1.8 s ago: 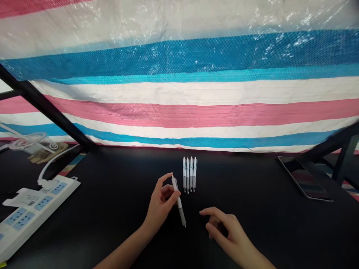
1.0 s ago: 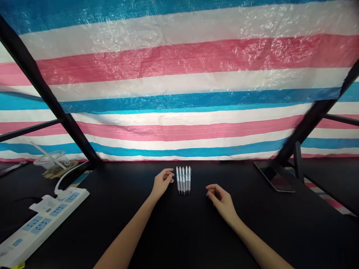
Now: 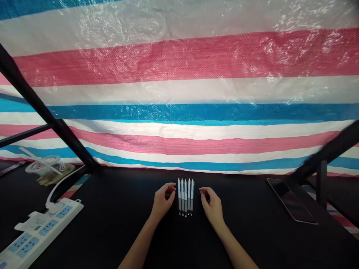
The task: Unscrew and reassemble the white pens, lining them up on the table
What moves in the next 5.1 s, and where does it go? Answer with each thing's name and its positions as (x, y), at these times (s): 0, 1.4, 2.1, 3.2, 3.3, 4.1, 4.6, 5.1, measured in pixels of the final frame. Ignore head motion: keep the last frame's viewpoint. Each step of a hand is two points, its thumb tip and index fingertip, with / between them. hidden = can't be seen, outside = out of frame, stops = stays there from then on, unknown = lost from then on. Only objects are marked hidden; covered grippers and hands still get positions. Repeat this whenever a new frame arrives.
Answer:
white pen with grey grip: (179, 197) (190, 191) (188, 198) (188, 200) (188, 200) (186, 204) (183, 203) (176, 198)
white pen with grey grip: (182, 197) (193, 192) stops
white pen with grey grip: (186, 197) (196, 192) stops
white pen with grey grip: (189, 197) (199, 191) stops
left hand: (174, 191)/(177, 186) (199, 212)/(201, 197) (183, 192)/(190, 197) (188, 187)/(189, 191) (187, 186)/(189, 189) (187, 186)/(188, 190) (184, 185)/(184, 189) (174, 180)/(175, 182)
right hand: (203, 194)/(199, 190) (203, 209)/(198, 195) (209, 191)/(206, 190) (188, 211)/(187, 224) (187, 212)/(184, 219) (185, 212)/(182, 217) (185, 212)/(180, 219) (178, 229)/(186, 231)

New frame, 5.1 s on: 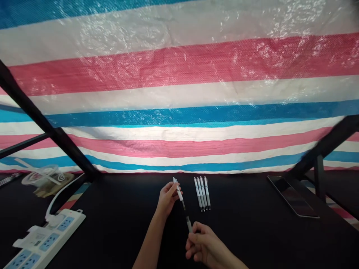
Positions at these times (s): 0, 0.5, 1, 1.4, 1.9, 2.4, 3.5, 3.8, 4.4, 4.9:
white pen with grey grip: (182, 201) (185, 202) (191, 209) (192, 213) (192, 209) (192, 208) (193, 215) (192, 214) (191, 195) (195, 196)
white pen with grey grip: (198, 194) (198, 194) (198, 194) (198, 194) (198, 194) (198, 194) (198, 194) (198, 194) (198, 194) (203, 199)
left hand: (179, 182)/(179, 185) (183, 185)/(183, 188) (192, 197)/(190, 198) (191, 199)/(191, 199) (191, 197)/(190, 197) (191, 196)/(190, 196) (194, 199)/(189, 191) (192, 198)/(187, 191) (192, 185)/(189, 176) (191, 198)/(190, 190)
right hand: (187, 232)/(194, 234) (186, 230)/(194, 232) (195, 221)/(194, 231) (198, 218)/(191, 233) (198, 221)/(198, 233) (196, 223)/(199, 229) (201, 231)/(189, 224) (200, 231)/(189, 224) (206, 216)/(193, 209) (211, 212)/(204, 211)

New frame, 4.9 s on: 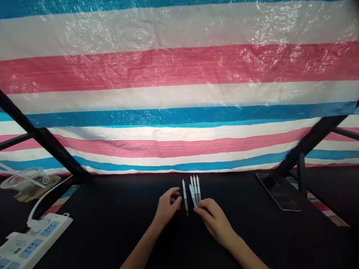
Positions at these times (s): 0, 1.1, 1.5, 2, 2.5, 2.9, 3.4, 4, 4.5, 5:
white pen with grey grip: (194, 199) (190, 223) (190, 224) (189, 221) (188, 222) (189, 221) (185, 215) (188, 216) (187, 219) (186, 219)
left hand: (182, 197)/(181, 190) (180, 218)/(179, 225) (180, 218)/(180, 224) (177, 216)/(178, 222) (177, 215)/(178, 220) (178, 215)/(178, 220) (170, 212)/(171, 215) (174, 214)/(174, 217) stops
right hand: (200, 211)/(193, 210) (203, 222)/(198, 223) (207, 227)/(201, 230) (204, 221)/(202, 230) (206, 218)/(205, 225) (205, 218)/(204, 228) (215, 213)/(213, 214) (208, 218)/(206, 219) (206, 222)/(202, 218) (202, 223)/(198, 224)

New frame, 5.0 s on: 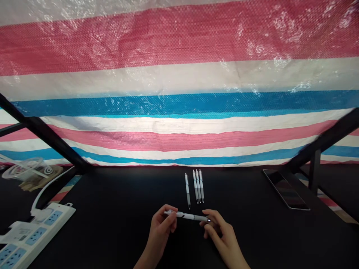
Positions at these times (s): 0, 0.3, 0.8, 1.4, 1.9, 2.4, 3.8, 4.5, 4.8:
white pen with grey grip: (188, 216) (187, 220) (183, 218) (184, 224) (183, 223) (185, 193) stops
white pen with grey grip: (196, 187) (196, 187) (196, 187) (196, 187) (196, 187) (196, 187) (199, 228) (195, 225) (194, 224)
left hand: (176, 210)/(177, 213) (178, 213)/(178, 214) (181, 209)/(178, 194) (185, 212)/(180, 198) (183, 207)/(178, 197) (187, 182)/(185, 171) (188, 225)/(187, 228) (180, 217)/(182, 225) (178, 216)/(180, 223)
right hand: (205, 221)/(201, 220) (203, 219)/(208, 245) (203, 218)/(194, 229) (200, 219)/(193, 224) (200, 219)/(193, 224) (201, 210)/(190, 201) (211, 224)/(205, 224) (212, 227)/(211, 234) (213, 226)/(210, 228)

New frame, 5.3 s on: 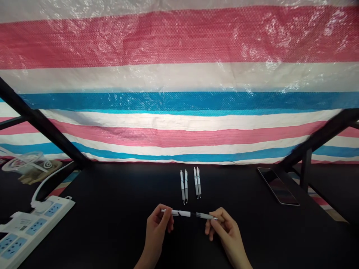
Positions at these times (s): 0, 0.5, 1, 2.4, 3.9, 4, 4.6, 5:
white pen with grey grip: (190, 214) (185, 210) (188, 216) (183, 215) (179, 201) (179, 199) (178, 192) (180, 186)
left hand: (172, 207)/(173, 216) (167, 204)/(168, 213) (175, 208)/(175, 216) (172, 206)/(173, 213) (178, 185)/(176, 180) (177, 184)/(175, 178) (176, 176)/(175, 173) (182, 172)/(180, 167)
right hand: (212, 217)/(210, 218) (220, 214)/(217, 216) (205, 220)/(202, 218) (201, 221)/(198, 217) (195, 202)/(190, 218) (195, 202)/(190, 218) (194, 203)/(190, 216) (197, 202)/(188, 197)

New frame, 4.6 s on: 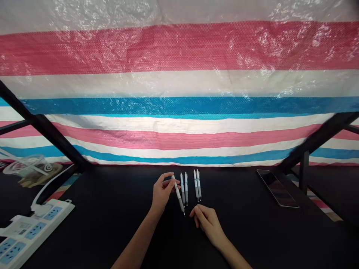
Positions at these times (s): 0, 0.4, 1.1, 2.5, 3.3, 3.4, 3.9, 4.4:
white pen with grey grip: (196, 185) (196, 185) (198, 196) (189, 218) (187, 218) (185, 215) (184, 213) (187, 220)
left hand: (177, 178)/(175, 175) (183, 175)/(180, 169) (175, 212)/(175, 206) (176, 212)/(181, 215) (173, 211)/(177, 215) (170, 210)/(174, 213) (166, 209)/(170, 211) (176, 214)/(178, 217)
right hand: (195, 205)/(191, 218) (198, 205)/(189, 200) (199, 211)/(194, 213) (206, 214)/(204, 231) (206, 218)/(204, 222) (207, 218)/(207, 220) (213, 216)/(212, 218) (205, 220)/(204, 240)

